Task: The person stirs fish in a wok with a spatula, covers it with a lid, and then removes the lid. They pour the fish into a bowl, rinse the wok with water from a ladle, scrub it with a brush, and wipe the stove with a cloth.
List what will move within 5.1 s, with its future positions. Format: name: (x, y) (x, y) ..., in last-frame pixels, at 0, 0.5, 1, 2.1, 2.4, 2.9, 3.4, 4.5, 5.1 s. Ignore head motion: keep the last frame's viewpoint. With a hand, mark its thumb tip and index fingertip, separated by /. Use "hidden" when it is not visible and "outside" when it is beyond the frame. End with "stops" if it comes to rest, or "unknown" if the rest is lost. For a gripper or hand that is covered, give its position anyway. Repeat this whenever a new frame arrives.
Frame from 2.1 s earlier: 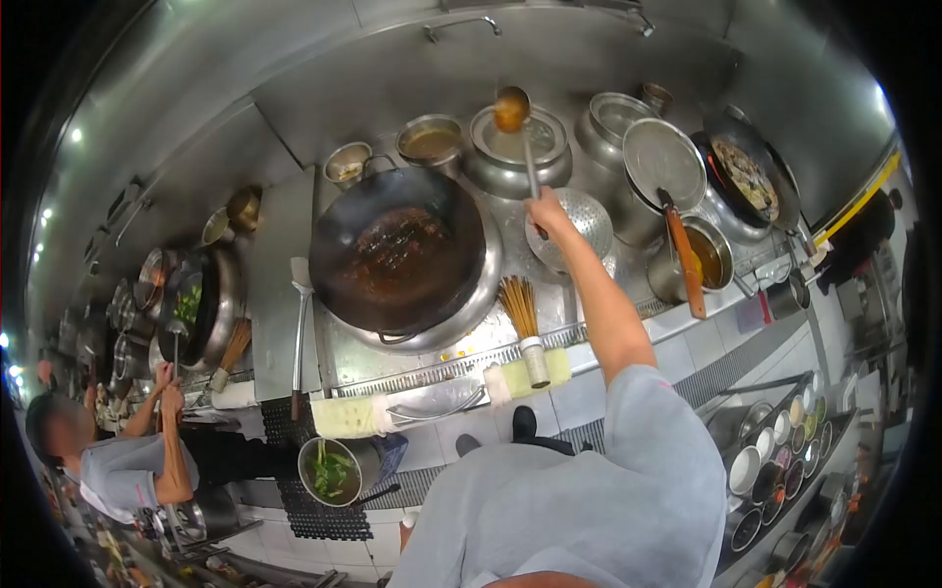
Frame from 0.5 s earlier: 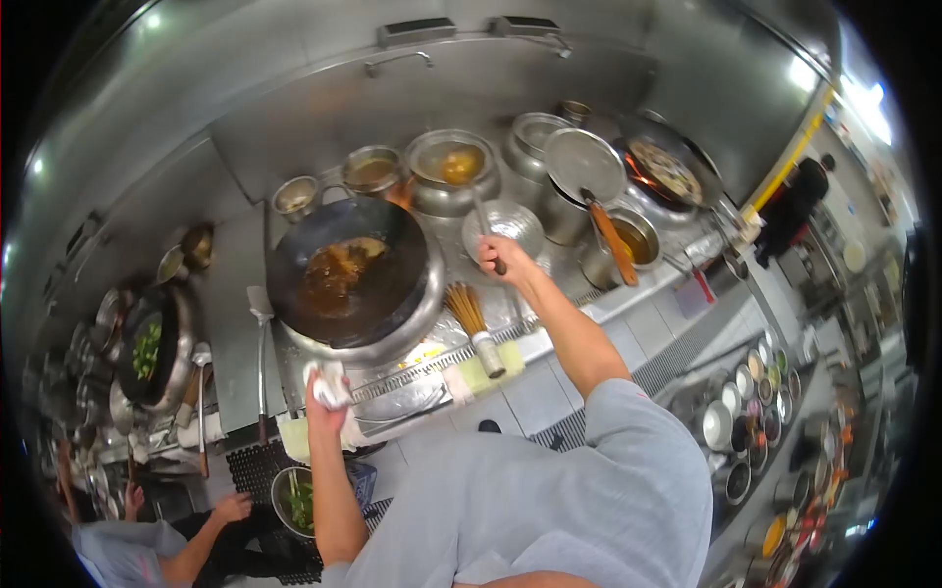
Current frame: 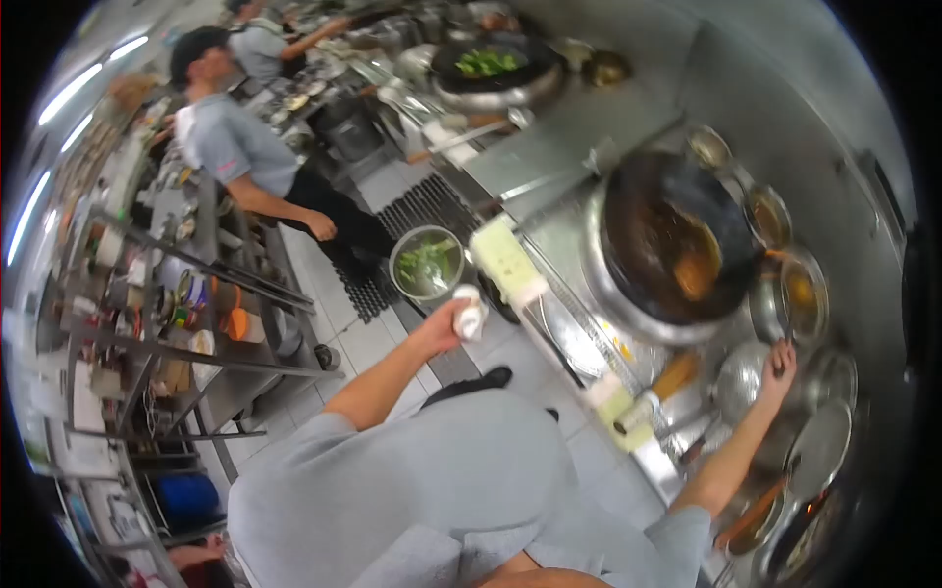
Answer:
long-handled steel ladle: (787, 320) (729, 310) (673, 322) (665, 282) stops
white cloth: (469, 315) (517, 254) (511, 254) (558, 510) hidden hidden hidden hidden hidden
left hand: (469, 298)/(478, 298) (520, 263)/(533, 240) (511, 274)/(529, 242) outside outside outside outside outside outside
right hand: (790, 341)/(786, 337) (734, 360)/(720, 340) (657, 339)/(667, 327) (485, 550)/(485, 547) (566, 560)/(575, 556) outside outside unknown

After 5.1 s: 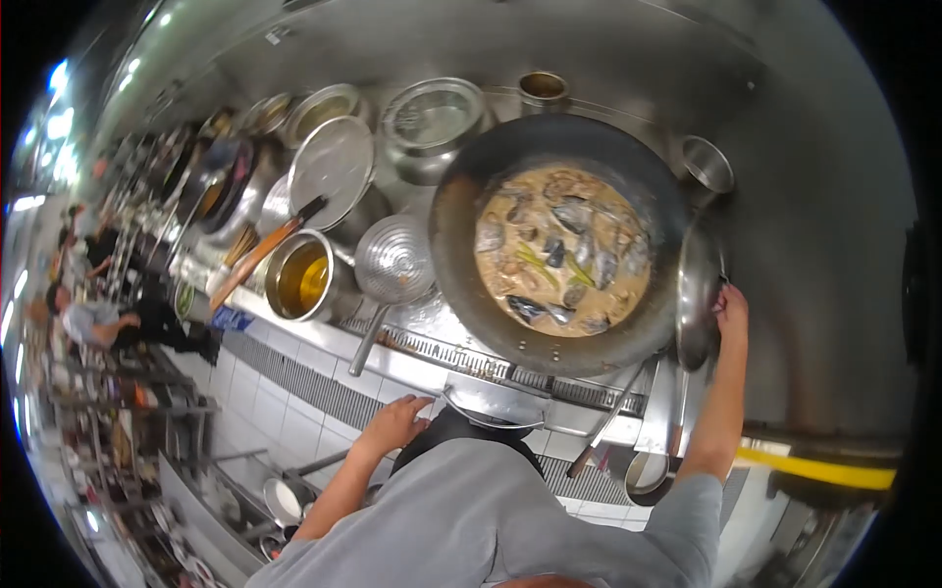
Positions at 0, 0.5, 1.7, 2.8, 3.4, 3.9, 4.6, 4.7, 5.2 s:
round steel lid: (701, 291) (653, 186) (431, 109) stops
long steel spatula with wooden grip: (615, 409) (615, 409) (615, 409) (615, 409) (633, 409) (673, 446) (613, 410) stops
large dark wok of fish in pale broth: (561, 245) (561, 245) (561, 245) (561, 245) (575, 256) (567, 269) (608, 289) stops
left hand: (425, 423)/(428, 401) (371, 399)/(379, 380) (319, 409)/(323, 411) (403, 418)/(412, 404) (559, 396)/(547, 388) (548, 405)/(532, 397) (554, 405)/(551, 391) (549, 414)/(555, 393) (501, 437)/(502, 416)
right hand: (725, 285)/(726, 280) (687, 165)/(693, 144) (429, 97)/(437, 83) (596, 481)/(594, 467) (591, 465)/(591, 462) (614, 517)/(612, 514) (593, 450)/(585, 446) (590, 435)/(583, 429) (586, 418)/(580, 415)

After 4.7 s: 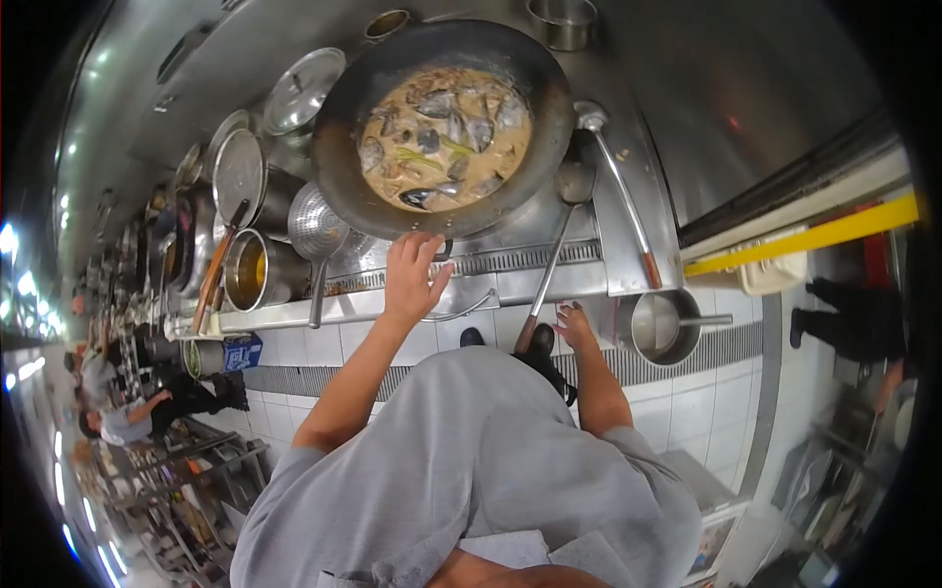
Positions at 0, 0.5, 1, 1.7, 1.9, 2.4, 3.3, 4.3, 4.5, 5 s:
long steel spatula with wooden grip: (555, 257) (555, 257) (574, 265) (584, 113) (579, 104) (553, 107) (457, 77) (545, 144) (527, 150) (523, 88)
large dark wok of fish in pale broth: (443, 131) (443, 131) (416, 137) (396, 155) (394, 151) (408, 130) (412, 137) (413, 134) (409, 140) (390, 144)
left hand: (448, 268)/(439, 243) (413, 308)/(400, 285) (452, 252)/(436, 257) (423, 255)/(414, 262) (417, 255)/(409, 262) (431, 243)/(423, 251) (457, 245)/(447, 253) (494, 244)/(491, 243) (484, 248)/(480, 246) (438, 251)/(429, 254)
right hand: (567, 304)/(559, 302) (558, 289)/(552, 289) (553, 332)/(551, 330) (634, 145)/(629, 123) (603, 96)/(607, 91) (589, 129)/(589, 117) (486, 70)/(464, 66) (593, 142)/(567, 133) (564, 156)/(548, 150) (589, 91)/(563, 84)

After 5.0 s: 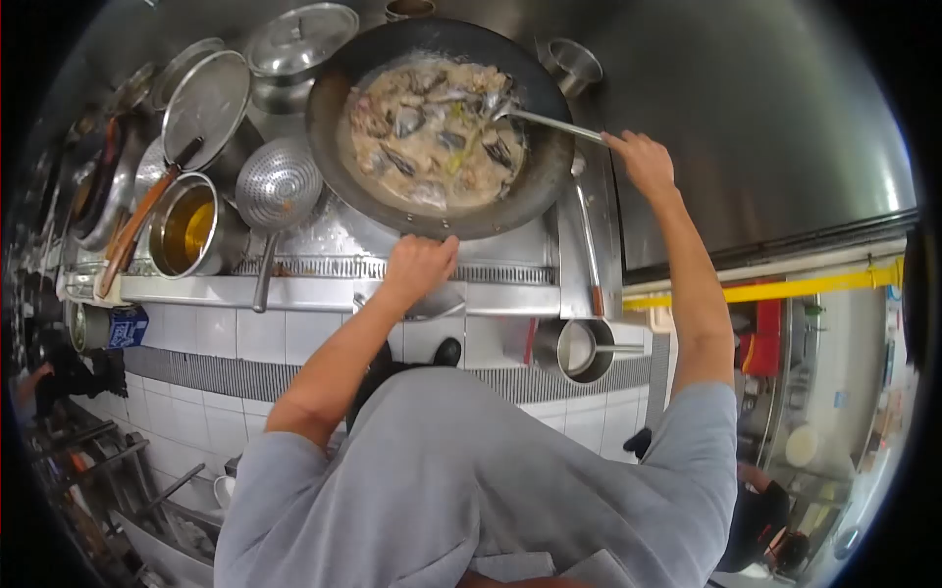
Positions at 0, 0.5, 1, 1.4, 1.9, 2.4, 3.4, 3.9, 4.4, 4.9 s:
long steel spatula with wooden grip: (551, 123) (545, 88) (462, 124) (562, 137) (546, 145) (573, 144) (567, 132) (524, 129) (556, 122) (564, 152)
large dark wok of fish in pale broth: (439, 129) (464, 137) (458, 141) (461, 129) (459, 126) (464, 134) (462, 126) stops
left hand: (453, 251)/(443, 252) (482, 254)/(472, 255) (469, 254)/(461, 255) (463, 252)/(456, 254) (462, 252)/(455, 255) (454, 255)/(444, 257) (462, 254)/(456, 255) (463, 255)/(456, 253) (464, 244)/(462, 235) (470, 245)/(470, 236)
right hand: (627, 154)/(607, 140) (619, 101)/(600, 91) (559, 147)/(534, 131) (608, 200)/(604, 180) (579, 183)/(575, 168) (616, 206)/(607, 187) (596, 185)/(594, 169) (555, 176)/(552, 160) (579, 172)/(581, 151) (610, 217)/(602, 199)

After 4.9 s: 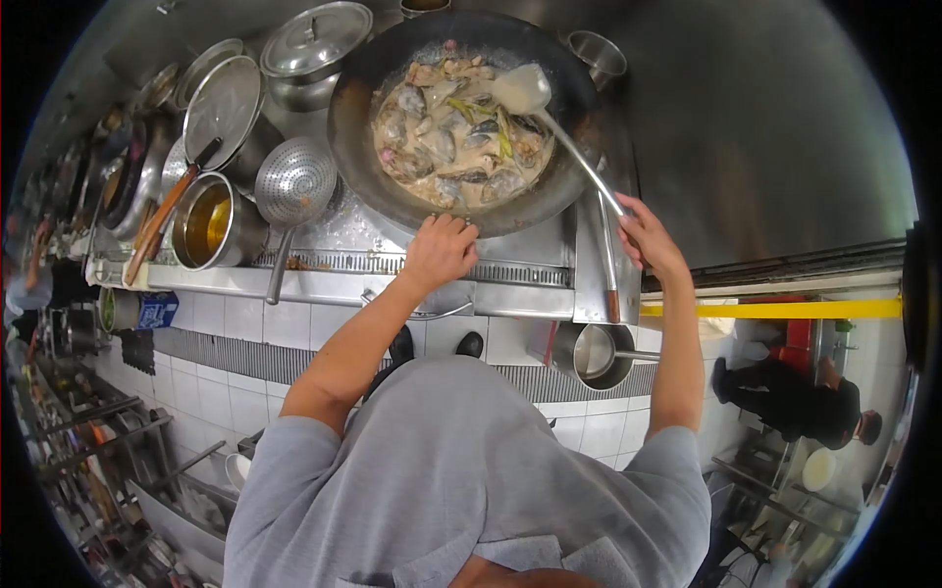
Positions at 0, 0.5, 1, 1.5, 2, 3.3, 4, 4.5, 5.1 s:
long steel spatula with wooden grip: (573, 150) (533, 159) (505, 116) (606, 165) (571, 177) (471, 118) (508, 107) (556, 124) (541, 230)
left hand: (471, 247)/(471, 238) (473, 253)/(465, 247) (458, 249)/(450, 250) (498, 243)/(491, 242) (483, 249)/(475, 248) (474, 264)/(461, 252) (476, 253)/(468, 249) (453, 256)/(443, 254) (461, 257)/(447, 254)
right hand: (621, 221)/(614, 201) (600, 239)/(589, 202) (569, 158)/(554, 135) (658, 230)/(653, 200) (616, 247)/(610, 218) (541, 161)/(520, 141) (562, 161)/(549, 135) (579, 187)/(578, 157) (610, 300)/(603, 271)

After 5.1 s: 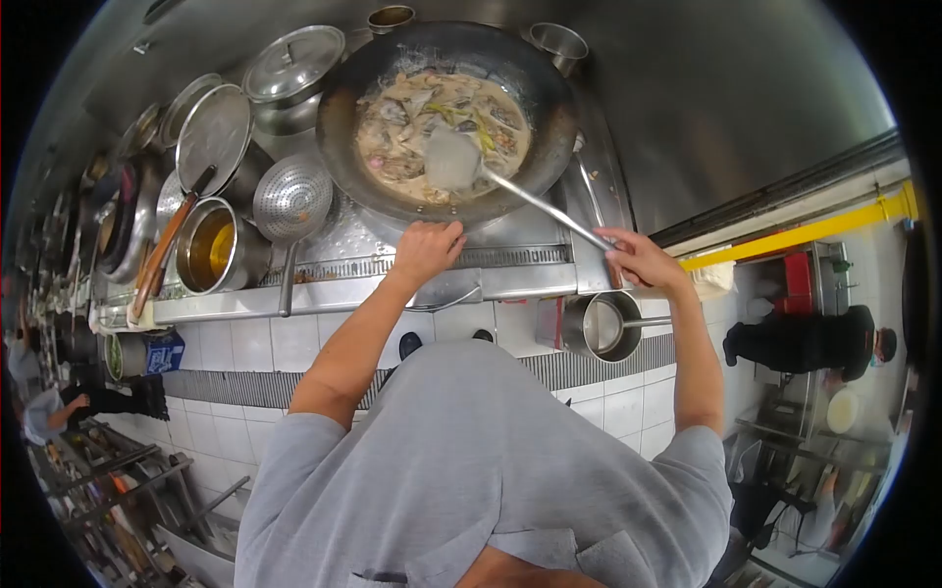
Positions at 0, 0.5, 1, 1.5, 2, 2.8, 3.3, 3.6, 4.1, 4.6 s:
round steel lid: (293, 63) (293, 63) (293, 63) (293, 63) (293, 63) (293, 63) (293, 63) (294, 63) (296, 70) (281, 40)
long steel spatula with wooden grip: (533, 201) (594, 177) (572, 167) (478, 128) (492, 165) (550, 68) (378, 22) (438, 13) (539, 47) (584, 72)
left hand: (463, 239)/(450, 238) (460, 237)/(451, 236) (467, 237)/(456, 236) (466, 244)/(453, 239) (464, 247)/(452, 241) (464, 246)/(455, 236) (275, 54)/(268, 49) (280, 47)/(276, 52) (285, 60)/(282, 59) (274, 18)/(267, 32)
right hand: (608, 254)/(597, 230) (643, 231)/(637, 210) (597, 213)/(595, 200) (505, 155)/(504, 155) (532, 214)/(530, 199) (547, 165)/(559, 139) (386, 61)/(391, 52) (428, 69)/(446, 60) (508, 117)/(535, 111) (556, 143)/(579, 136)

